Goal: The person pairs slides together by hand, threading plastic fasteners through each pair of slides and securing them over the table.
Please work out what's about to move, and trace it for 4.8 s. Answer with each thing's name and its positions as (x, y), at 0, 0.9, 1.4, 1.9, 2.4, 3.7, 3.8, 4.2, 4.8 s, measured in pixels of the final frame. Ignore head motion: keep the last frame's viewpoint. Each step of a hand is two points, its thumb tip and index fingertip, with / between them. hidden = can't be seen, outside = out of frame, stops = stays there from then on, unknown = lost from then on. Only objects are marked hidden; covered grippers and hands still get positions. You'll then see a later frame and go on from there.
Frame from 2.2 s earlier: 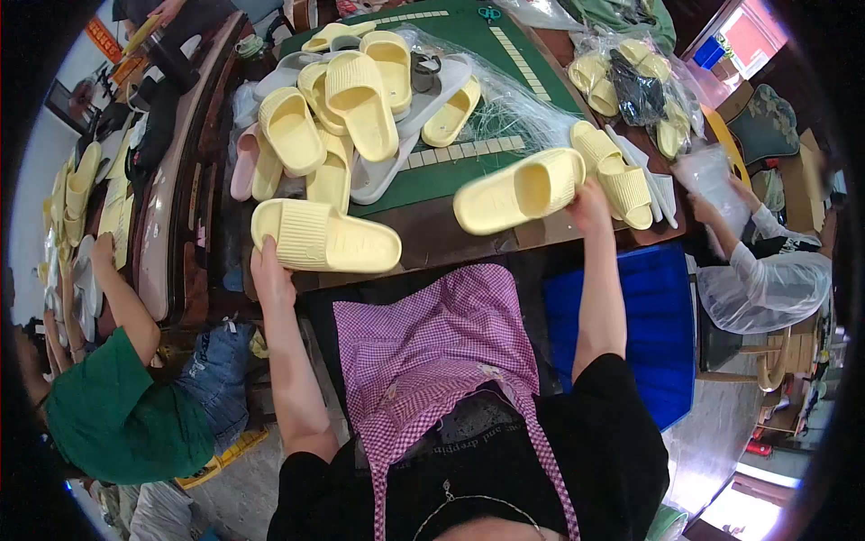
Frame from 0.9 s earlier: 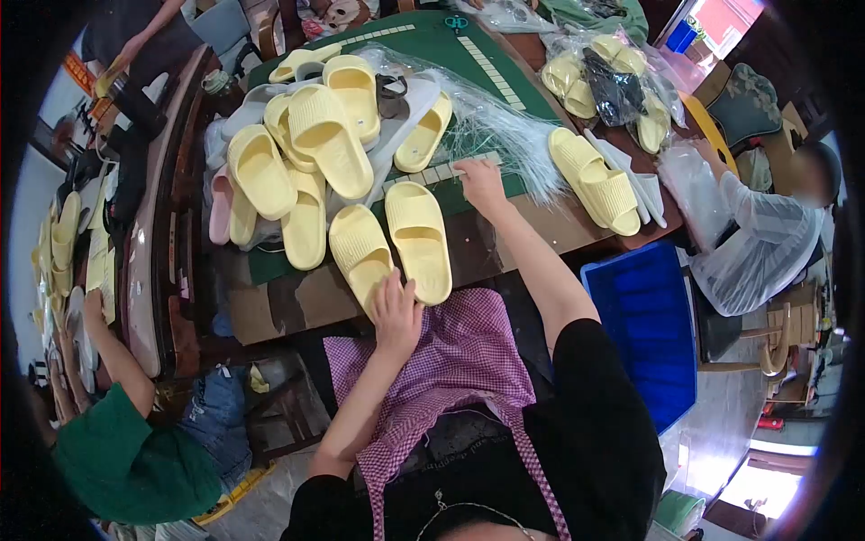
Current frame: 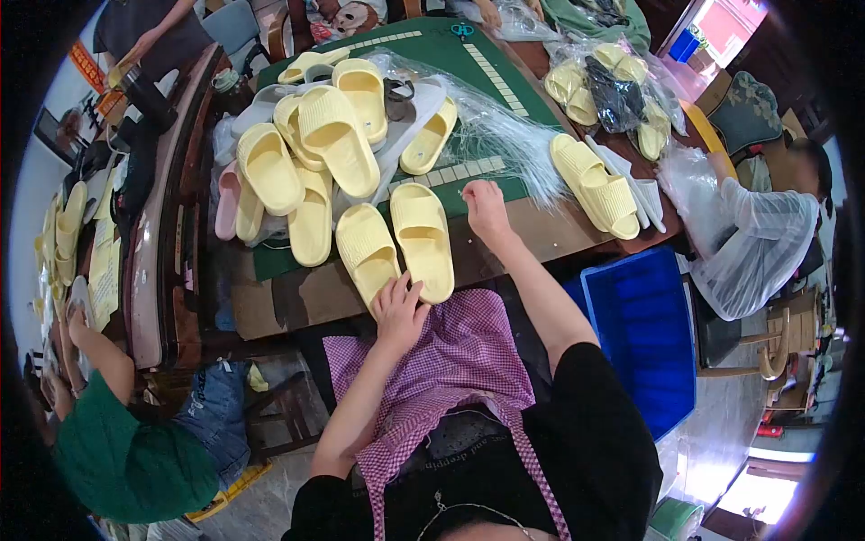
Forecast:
yellow slide: (422, 241) (422, 241) (422, 241) (422, 241) (422, 241) (421, 239) (421, 240) (420, 247) (419, 260)
thin clear plastic fastener: (464, 193) (427, 294) (460, 232) (399, 283) (410, 241) hidden hidden hidden hidden
left hand: (424, 309)/(419, 284) (409, 283)/(419, 275) (381, 331)/(396, 320) (370, 296)/(379, 289) (412, 245)/(420, 250) (423, 237)/(424, 236) (425, 238)/(425, 237) (415, 256)/(419, 264) (371, 273)/(378, 273)
right hand: (470, 196)/(468, 193) (436, 305)/(436, 304) (455, 247)/(439, 245) (426, 272)/(417, 278) (413, 227)/(415, 231) (415, 202)/(428, 206) (408, 207)/(419, 208) (411, 200)/(413, 201) (412, 201)/(413, 203)

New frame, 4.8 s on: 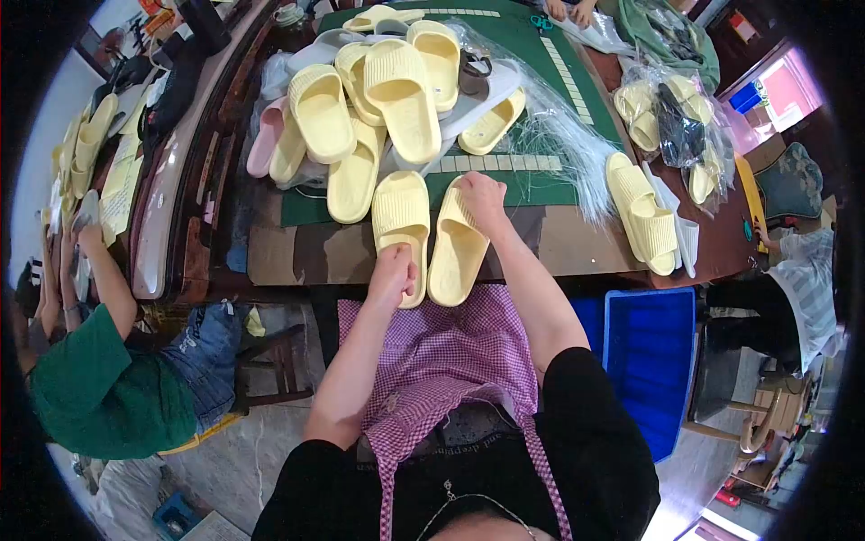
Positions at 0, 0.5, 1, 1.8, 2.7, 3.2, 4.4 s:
thin clear plastic fastener: hidden hidden hidden (411, 196) (444, 177) (455, 190) (449, 192)
left hand: (407, 245)/(414, 246) (410, 250)/(420, 258) (411, 237)/(416, 247) (425, 224)/(428, 228) (449, 190)/(448, 179) (448, 190)/(451, 190) (446, 190)/(445, 190)
right hand: (465, 181)/(464, 183) (465, 179)/(463, 184) (464, 180)/(463, 186) (411, 189)/(410, 190) (451, 177)/(448, 168) (466, 191)/(460, 184) (456, 196)/(455, 192)

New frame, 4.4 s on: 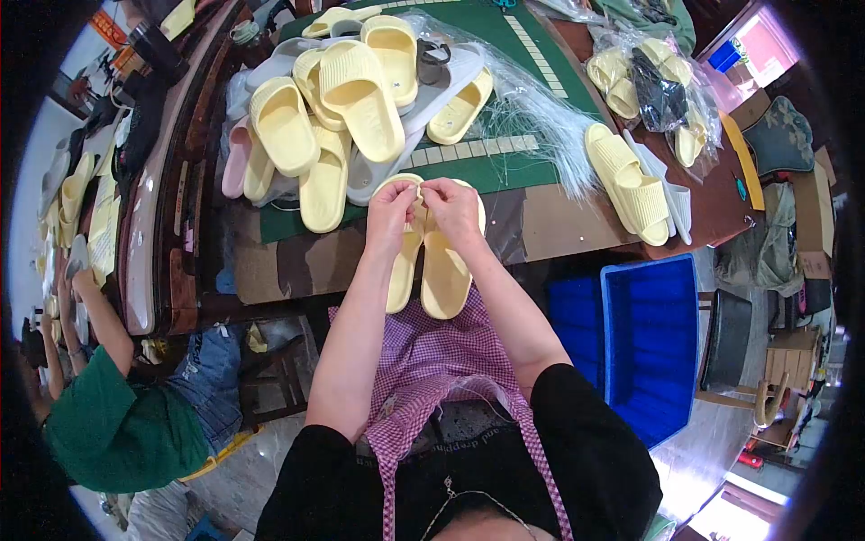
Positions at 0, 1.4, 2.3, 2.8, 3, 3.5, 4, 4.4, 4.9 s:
yellow slide: (400, 248) (400, 248) (400, 248) (394, 241) (385, 248) (240, 223) (258, 255) (257, 244) (261, 260)
yellow slide: (447, 254) (447, 254) (447, 254) (449, 248) (440, 245) (288, 208) stops
yellow slide: (614, 164) (614, 164) (614, 164) (614, 164) (614, 164) (614, 164) (614, 164) (627, 149) (422, 242)
yellow slide: (642, 204) (642, 204) (642, 204) (642, 204) (642, 204) (642, 204) (641, 203) (650, 201) (499, 262)
left hand: (415, 187)/(414, 187) (418, 194)/(420, 192) (414, 194)/(415, 186) (397, 245)/(377, 211) (356, 247)/(354, 220) (223, 225)/(242, 208) (240, 263)/(229, 260) (290, 285)/(272, 270) (360, 251)/(366, 238)
right hand: (427, 191)/(426, 187) (430, 191)/(431, 189) (449, 192)/(449, 181) (480, 233)/(481, 219) (473, 241)/(474, 225) (521, 214)/(521, 202) (660, 210)/(672, 219) (669, 220)/(670, 218) (531, 269)/(528, 259)

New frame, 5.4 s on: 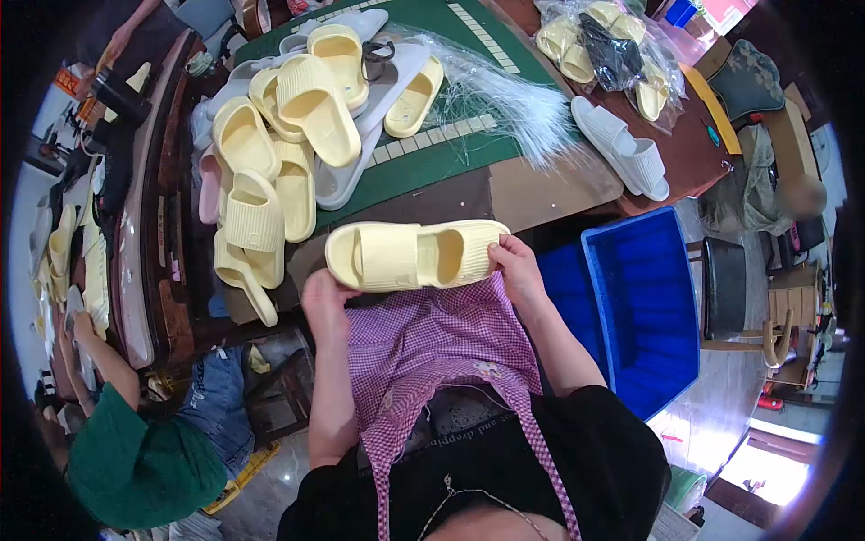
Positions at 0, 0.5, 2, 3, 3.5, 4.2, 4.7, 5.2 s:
yellow slide: (388, 257) (381, 274) (352, 227) (353, 236) stops
yellow slide: (457, 253) (451, 264) (414, 225) stops
thin clear plastic fastener: hidden hidden hidden (473, 156) (473, 173) (469, 213) (464, 190) (410, 247)
left hand: (320, 270)/(329, 268) (337, 274)/(339, 262) (391, 268)/(378, 238) (410, 291)/(403, 266) (413, 292)/(406, 269) (466, 219)/(466, 214) (456, 222)/(456, 223) (405, 251)/(408, 252)
right hand: (491, 247)/(485, 239) (484, 258)/(477, 251) (465, 190)/(467, 186) (474, 153)/(486, 154) (477, 169)/(483, 171) (457, 250)/(456, 252) (500, 121)/(490, 126) (513, 164)/(505, 172)

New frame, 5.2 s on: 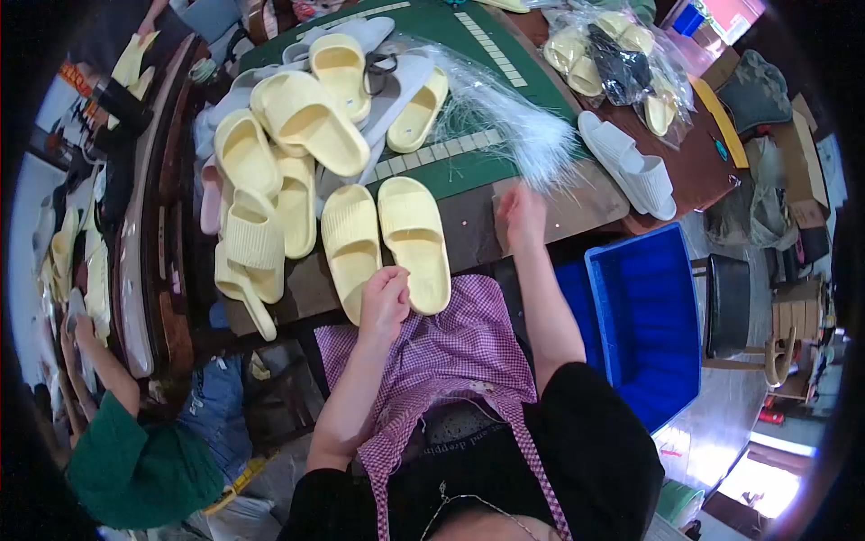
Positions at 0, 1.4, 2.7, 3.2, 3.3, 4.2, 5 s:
thin clear plastic fastener: (409, 269) (418, 261) (416, 213) (396, 206) (392, 205) (357, 193) (362, 213)
left hand: (404, 274)/(407, 275) (411, 250)/(409, 261) (417, 253)/(423, 257) (345, 303)/(346, 304) (338, 303)/(339, 302) (370, 253)/(372, 253) (371, 241)/(368, 236)
right hand: (518, 183)/(508, 191) (425, 263)/(426, 269) (415, 169)/(417, 177) (447, 147)/(444, 151) (443, 147)/(439, 151) (360, 192)/(361, 192) (362, 216)/(359, 219)

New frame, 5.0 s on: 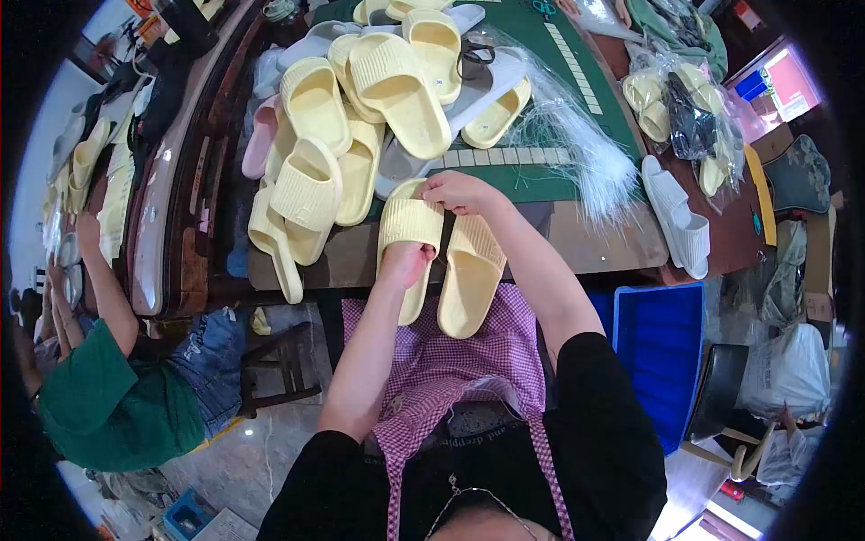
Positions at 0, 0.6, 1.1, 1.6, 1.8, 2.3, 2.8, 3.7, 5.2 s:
thin clear plastic fastener: (426, 197) (449, 171) (456, 176) (473, 187) (474, 190) (473, 193) stops
left hand: (428, 228)/(427, 222) (416, 258)/(425, 257) (462, 186)/(462, 178) (461, 189)/(466, 186) (462, 186)/(468, 185) (467, 192)/(467, 185) (463, 194)/(470, 188) (467, 195)/(472, 194) (465, 195)/(465, 195)
right hand: (425, 200)/(421, 202) (460, 161)/(454, 162) (461, 173)/(453, 173) (484, 183)/(478, 178) (484, 190)/(481, 186) (479, 195)/(480, 190) (481, 200)/(482, 195) stops

